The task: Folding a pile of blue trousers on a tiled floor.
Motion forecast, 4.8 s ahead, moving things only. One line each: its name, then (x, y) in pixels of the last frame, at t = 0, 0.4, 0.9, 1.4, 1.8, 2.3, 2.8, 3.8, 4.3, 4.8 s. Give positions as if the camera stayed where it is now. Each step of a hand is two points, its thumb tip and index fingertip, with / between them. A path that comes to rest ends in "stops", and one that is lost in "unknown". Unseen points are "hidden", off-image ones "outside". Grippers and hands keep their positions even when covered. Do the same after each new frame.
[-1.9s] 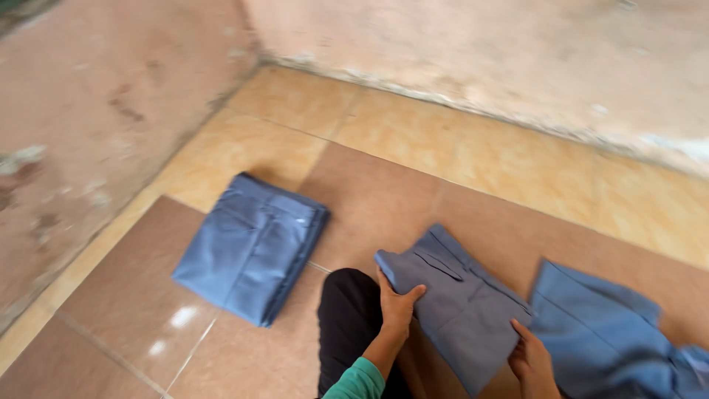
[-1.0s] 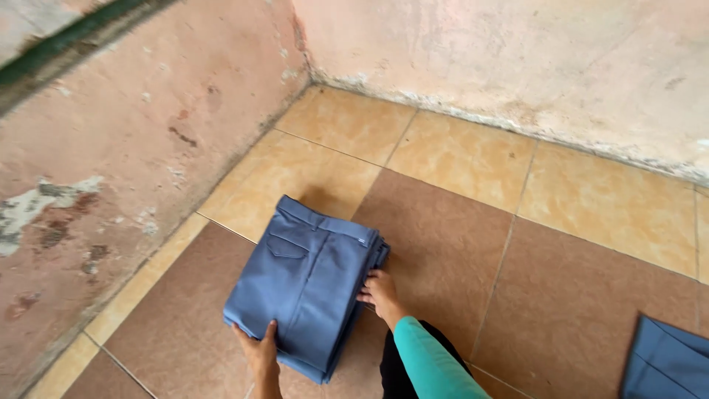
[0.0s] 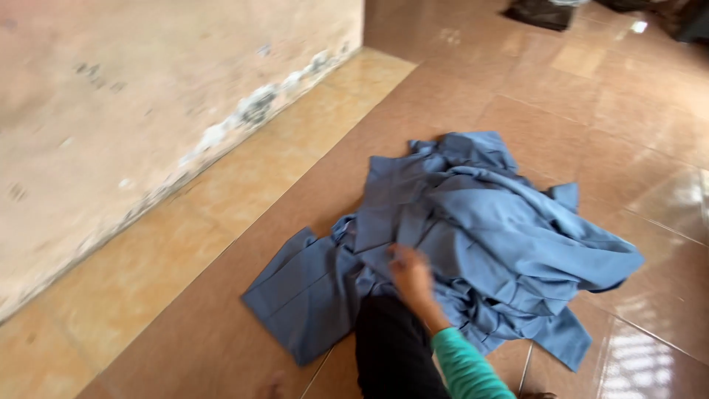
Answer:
blue trousers: (521, 238) (520, 238) (458, 264) (398, 244) (339, 260) (301, 283) (263, 274) (246, 340) (201, 395) outside
left hand: outside/(306, 375) (347, 313)/(348, 308) (333, 272)/(335, 279) (248, 187)/(260, 184) (226, 346)/(259, 341) (223, 397)/(207, 387) (203, 361)/(202, 369) outside outside (279, 360)/(279, 357)
right hand: (391, 262)/(391, 249) (449, 257)/(447, 257) (430, 294)/(419, 273) (421, 309)/(426, 316) (335, 227)/(313, 242) (342, 373)/(300, 352) (256, 223)/(262, 226) (325, 350)/(289, 335) (350, 264)/(352, 241) (256, 329)/(246, 324)

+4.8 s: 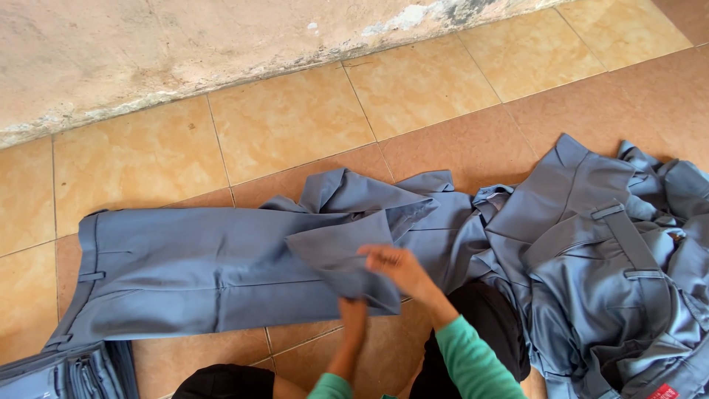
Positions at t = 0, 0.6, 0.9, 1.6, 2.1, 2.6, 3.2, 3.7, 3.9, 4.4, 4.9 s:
blue trousers: (249, 269) (230, 217) (234, 230) (310, 232) (327, 249) (332, 253) (331, 243) (319, 245) (327, 246) (307, 256) (275, 257)
left hand: (360, 293)/(360, 289) (37, 175)/(29, 164) outside (251, 149)/(252, 126) (412, 247)/(417, 237) (330, 199)/(327, 192) (350, 201)/(349, 182) (404, 282)/(400, 256) (408, 289)/(394, 256) (427, 326)/(419, 296) (315, 296)/(307, 283)
right hand: (368, 264)/(360, 252) (425, 197)/(439, 178) (534, 184)/(528, 163) (550, 240)/(536, 227) (520, 222)/(518, 225) (528, 229)/(533, 224) (521, 229)/(538, 233) (509, 244)/(528, 242) (532, 228)/(540, 217) (443, 199)/(441, 178) (418, 254)/(426, 242)

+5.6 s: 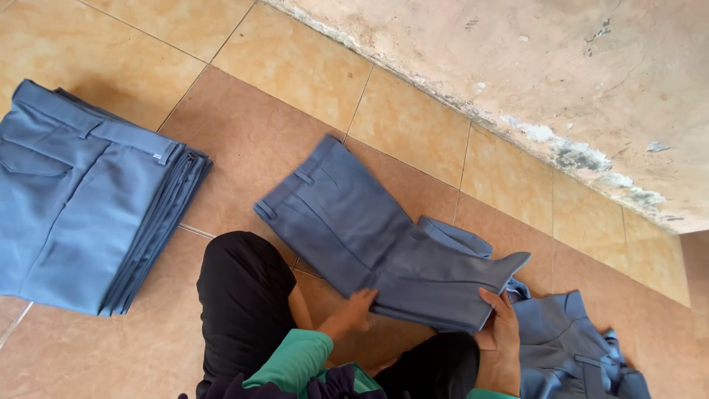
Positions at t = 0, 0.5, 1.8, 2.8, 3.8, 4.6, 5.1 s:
blue trousers: (377, 249) (348, 262) (409, 241) (384, 249) (377, 273) (75, 203) (160, 151)
left hand: (369, 318)/(376, 290) (357, 352)/(350, 359) (479, 210)/(451, 195) (310, 248)/(299, 246) (339, 270)/(334, 253) (19, 271)/outside unknown
right hand: (485, 294)/(487, 278) (341, 269)/(350, 247) (405, 314)/(410, 294) (413, 295)/(414, 299) (418, 276)/(410, 276) (170, 188)/(190, 162) (265, 227)/(264, 218)

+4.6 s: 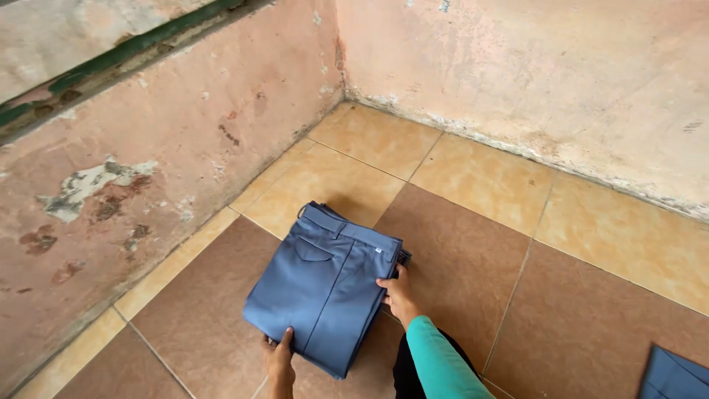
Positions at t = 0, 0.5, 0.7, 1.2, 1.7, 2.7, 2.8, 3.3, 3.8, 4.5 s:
blue trousers: (323, 288) (408, 263) stops
blue trousers: outside outside outside outside outside outside outside outside outside (497, 315)
right hand: (380, 282)/(391, 263) (452, 325)/(448, 316) outside outside outside outside outside outside outside/(563, 376) (615, 383)/(626, 382)

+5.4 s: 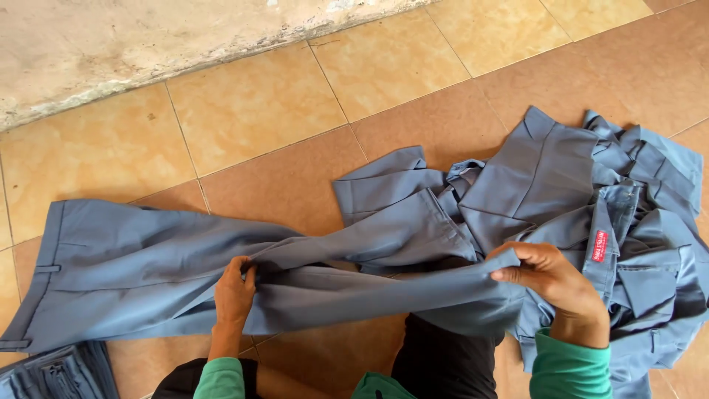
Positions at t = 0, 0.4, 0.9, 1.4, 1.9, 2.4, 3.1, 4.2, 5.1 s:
blue trousers: (260, 277) (253, 263) (272, 233) (329, 212) (236, 244) (195, 255) (230, 242) (225, 253) (258, 277)
left hand: (252, 270)/(246, 260) (261, 282)/(256, 256) (238, 286)/(223, 252) (172, 295)/(175, 317) (0, 314)/outside (228, 216)/(235, 206) (280, 180)/(276, 177) (309, 298)/(307, 290) (343, 320)/(333, 305)
right hand: (496, 277)/(489, 271) (433, 200)/(440, 191) (514, 136)/(526, 122) (553, 240)/(537, 220) (478, 238)/(474, 233) (415, 224)/(432, 213) (426, 210)/(433, 212) (444, 226)/(445, 207) (466, 248)/(459, 217)

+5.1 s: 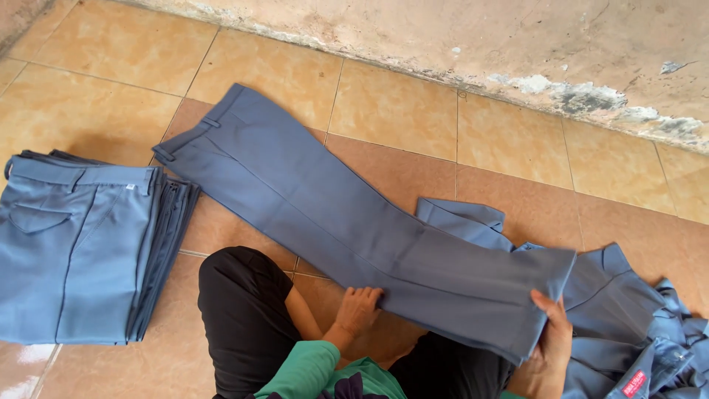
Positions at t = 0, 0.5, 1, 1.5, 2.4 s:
blue trousers: (349, 227) (309, 217) (320, 217) (355, 231) (335, 232)
left hand: (377, 307)/(379, 289) (386, 346)/(387, 334) (316, 272)/(316, 240) (380, 312)/(381, 321) (313, 227)/(298, 229)
right hand: (537, 299)/(540, 276) (400, 244)/(410, 230) (427, 280)/(433, 273) (356, 208)/(375, 181) (348, 303)/(373, 275)

